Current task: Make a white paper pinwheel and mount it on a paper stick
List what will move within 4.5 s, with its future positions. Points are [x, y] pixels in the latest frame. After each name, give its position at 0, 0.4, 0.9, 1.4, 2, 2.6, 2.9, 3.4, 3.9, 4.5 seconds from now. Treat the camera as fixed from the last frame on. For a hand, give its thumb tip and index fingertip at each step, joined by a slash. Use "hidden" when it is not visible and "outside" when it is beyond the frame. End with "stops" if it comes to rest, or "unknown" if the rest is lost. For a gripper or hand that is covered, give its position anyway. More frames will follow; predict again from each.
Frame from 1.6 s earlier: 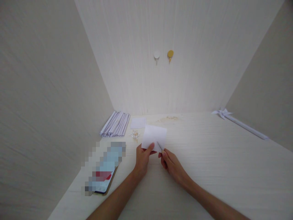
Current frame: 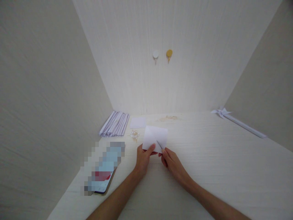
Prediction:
white paper square: [155, 139] [155, 139] [152, 141] [148, 134] [144, 130] [145, 131] [145, 132] [147, 132] stops
metal thread snips: [163, 150] [163, 150] [161, 151] [164, 149] [163, 149] [160, 154] stops
left hand: [155, 144]/[155, 144] [155, 145]/[155, 144] [148, 141]/[149, 142] [145, 138]/[148, 141] [148, 141]/[149, 144] [150, 141]/[151, 142] [150, 141]/[151, 143] [151, 142]/[152, 144] stops
right hand: [162, 148]/[160, 158] [162, 148]/[161, 158] [161, 150]/[159, 159] [163, 146]/[159, 152] [162, 147]/[158, 152] [160, 150]/[158, 160] stops

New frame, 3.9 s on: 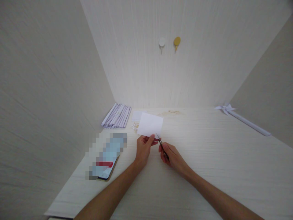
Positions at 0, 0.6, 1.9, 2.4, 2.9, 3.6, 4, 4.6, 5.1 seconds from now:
white paper square: [150, 125] [151, 126] [154, 129] [154, 129] [152, 130] [154, 131] [154, 132] [155, 132] [153, 130]
left hand: [155, 134]/[156, 136] [155, 135]/[156, 137] [159, 138]/[159, 142] [159, 138]/[160, 142] [153, 134]/[153, 133] [155, 135]/[156, 135] [155, 135]/[155, 135] [155, 136]/[155, 135] [148, 132]/[145, 137]

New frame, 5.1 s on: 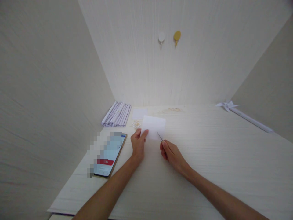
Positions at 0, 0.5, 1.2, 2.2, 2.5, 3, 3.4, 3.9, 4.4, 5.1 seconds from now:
white paper square: [153, 128] [148, 123] [144, 124] stops
left hand: [148, 130]/[146, 135] [143, 128]/[144, 130] [151, 131]/[151, 130] stops
right hand: [162, 141]/[162, 151] [163, 139]/[159, 142] [162, 140]/[158, 145] [162, 141]/[159, 146] [162, 140]/[158, 145] [162, 141]/[156, 144] [160, 142]/[156, 145] [161, 141]/[158, 144] [162, 143]/[159, 147] [162, 142]/[158, 147]

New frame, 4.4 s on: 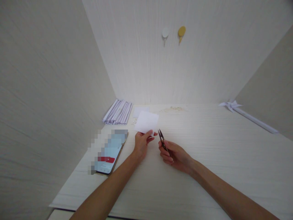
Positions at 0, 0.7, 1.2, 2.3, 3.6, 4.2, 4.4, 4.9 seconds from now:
metal thread snips: [163, 141] [163, 141] [162, 143] [163, 145] [165, 148] [163, 141] stops
right hand: [163, 141]/[161, 146] [163, 140]/[160, 146] [162, 142]/[160, 149] [167, 145]/[158, 151] [169, 151]/[161, 158] [167, 144]/[160, 146] [166, 145]/[160, 146] [164, 140]/[157, 143]

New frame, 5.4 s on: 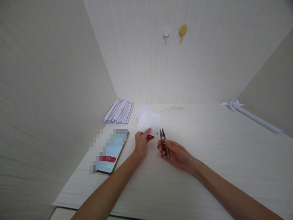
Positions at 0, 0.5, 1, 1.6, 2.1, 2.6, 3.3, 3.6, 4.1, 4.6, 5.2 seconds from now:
right hand: [165, 141]/[160, 144] [165, 141]/[160, 145] [164, 142]/[157, 147] [164, 141]/[158, 144] [164, 142]/[165, 145] [166, 139]/[158, 141] [168, 146]/[161, 153] [168, 146]/[162, 152] [168, 143]/[160, 148] [169, 144]/[165, 150] [164, 139]/[159, 144]

